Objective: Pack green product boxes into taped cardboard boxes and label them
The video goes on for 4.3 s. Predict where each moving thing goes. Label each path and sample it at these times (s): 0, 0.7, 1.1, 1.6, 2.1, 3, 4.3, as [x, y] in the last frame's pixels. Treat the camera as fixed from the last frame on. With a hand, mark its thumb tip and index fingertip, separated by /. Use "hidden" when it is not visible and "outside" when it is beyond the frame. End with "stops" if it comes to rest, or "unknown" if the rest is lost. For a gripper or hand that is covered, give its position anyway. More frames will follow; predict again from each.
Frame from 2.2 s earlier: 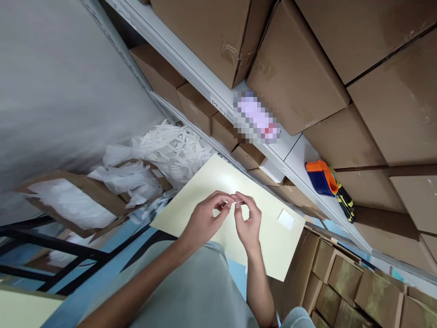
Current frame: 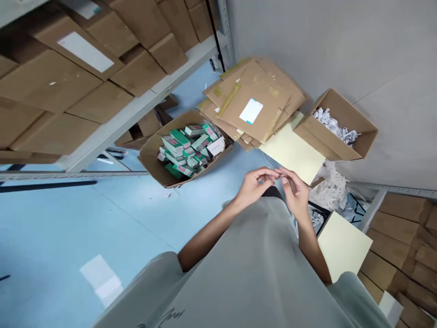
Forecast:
left hand: [278, 179]/[278, 178] [223, 101]/[227, 109] [198, 92]/[201, 95] [174, 86]/[183, 94] [190, 103]/[192, 103] [113, 155]/[126, 158] [111, 134]/[122, 137]
right hand: [283, 178]/[277, 170] [230, 98]/[224, 99] [206, 85]/[203, 87] [182, 84]/[181, 85] [204, 101]/[205, 103] [126, 146]/[132, 147] [161, 145]/[169, 147]

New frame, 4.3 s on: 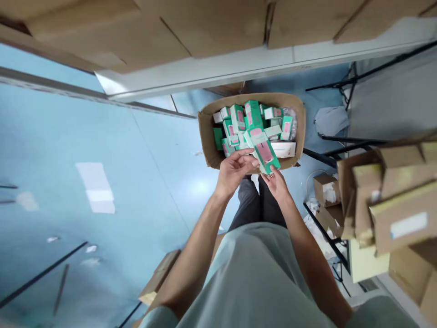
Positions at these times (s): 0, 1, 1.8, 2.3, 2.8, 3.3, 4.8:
green and pink product box: [264, 152] outside outside outside outside outside outside
left hand: [259, 162]/[254, 152] outside outside outside outside outside outside
right hand: [269, 165]/[272, 165] outside outside outside outside outside outside

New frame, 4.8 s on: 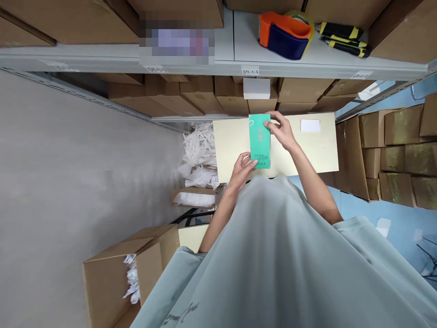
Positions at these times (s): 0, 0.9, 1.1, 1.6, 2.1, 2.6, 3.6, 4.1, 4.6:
green and pink product box: [259, 141] [266, 140] [265, 142] [259, 140] [265, 148] [263, 146] [264, 143] [248, 155] [250, 150]
left hand: [258, 160]/[252, 155] [261, 162]/[254, 150] [261, 164]/[256, 152] [265, 161]/[247, 149] [262, 169]/[255, 156] [265, 167]/[251, 156] [247, 155]/[245, 161] [245, 134]/[251, 146] unknown
right hand: [261, 120]/[261, 116] [264, 123]/[264, 115] [261, 125]/[260, 115] [252, 132]/[258, 114] [262, 132]/[261, 120] [262, 130]/[265, 119] [267, 129]/[271, 122] [248, 175]/[244, 169] [252, 161]/[250, 152]

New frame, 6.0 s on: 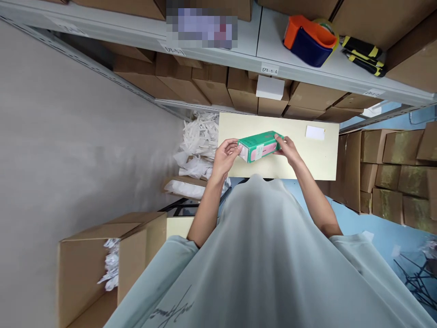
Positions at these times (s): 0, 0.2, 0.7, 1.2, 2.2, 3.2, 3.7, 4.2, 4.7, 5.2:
green and pink product box: [259, 146] [258, 141] [232, 137] [230, 133] [229, 128] stops
brown cardboard shipping box: hidden hidden hidden hidden outside outside outside [255, 242] [258, 165] [201, 84]
left hand: [244, 146]/[238, 143] [241, 153]/[236, 152] [229, 155]/[225, 156] [225, 149]/[223, 152] [197, 263]/[200, 255] outside outside [211, 231]/[200, 212] [226, 148]/[210, 132] [202, 98]/[203, 96]
right hand: [273, 133]/[276, 140] [266, 128]/[271, 128] [233, 127]/[233, 118] [233, 127]/[233, 115] [202, 259]/[201, 254] outside [206, 299]/[213, 271] [301, 196]/[301, 187] [299, 154]/[300, 153] [288, 107]/[309, 96]

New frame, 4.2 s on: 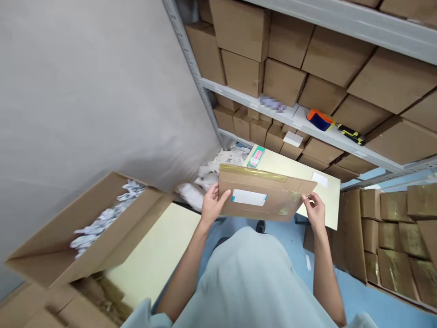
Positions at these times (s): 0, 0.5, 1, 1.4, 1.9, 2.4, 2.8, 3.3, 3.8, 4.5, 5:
brown cardboard shipping box: [263, 194] [280, 151] [266, 119] [266, 124] [268, 126] [274, 130] [285, 150] [300, 169] [306, 169] [311, 169] [307, 172]
left hand: [230, 190]/[224, 182] [259, 150]/[254, 140] [257, 126]/[258, 125] [256, 126]/[258, 126] [258, 126]/[260, 126] [262, 132]/[263, 132] [270, 153]/[272, 153] [272, 168]/[277, 163] [279, 173]/[285, 169] [295, 171]/[286, 157] [292, 170]/[289, 167]
right hand: [302, 195]/[302, 195] [305, 167]/[306, 172] [302, 139]/[315, 139] [298, 141]/[311, 142] [301, 143]/[310, 143] [304, 149]/[314, 150] [309, 164]/[318, 165] [313, 184]/[312, 186] [311, 181]/[313, 175] [315, 178]/[318, 178] [312, 178]/[313, 180]

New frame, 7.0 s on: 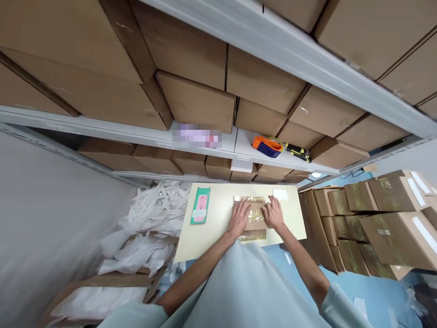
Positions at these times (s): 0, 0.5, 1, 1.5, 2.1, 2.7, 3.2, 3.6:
orange and blue tape dispenser: [268, 147] [262, 145] [269, 175] [276, 213] [279, 224] [283, 224] [272, 213] [271, 213]
left hand: [246, 214]/[253, 205] [265, 173]/[267, 169] [266, 201]/[262, 196] [275, 230]/[271, 226] [282, 222]/[275, 219] [238, 218]/[237, 220] [232, 216]/[232, 216] [238, 214]/[232, 213]
right hand: [264, 205]/[263, 205] [266, 152]/[269, 146] [270, 183]/[266, 175] [276, 224]/[265, 221] [280, 237]/[272, 224] [286, 234]/[287, 232] [275, 220]/[281, 220] [273, 221]/[280, 221]

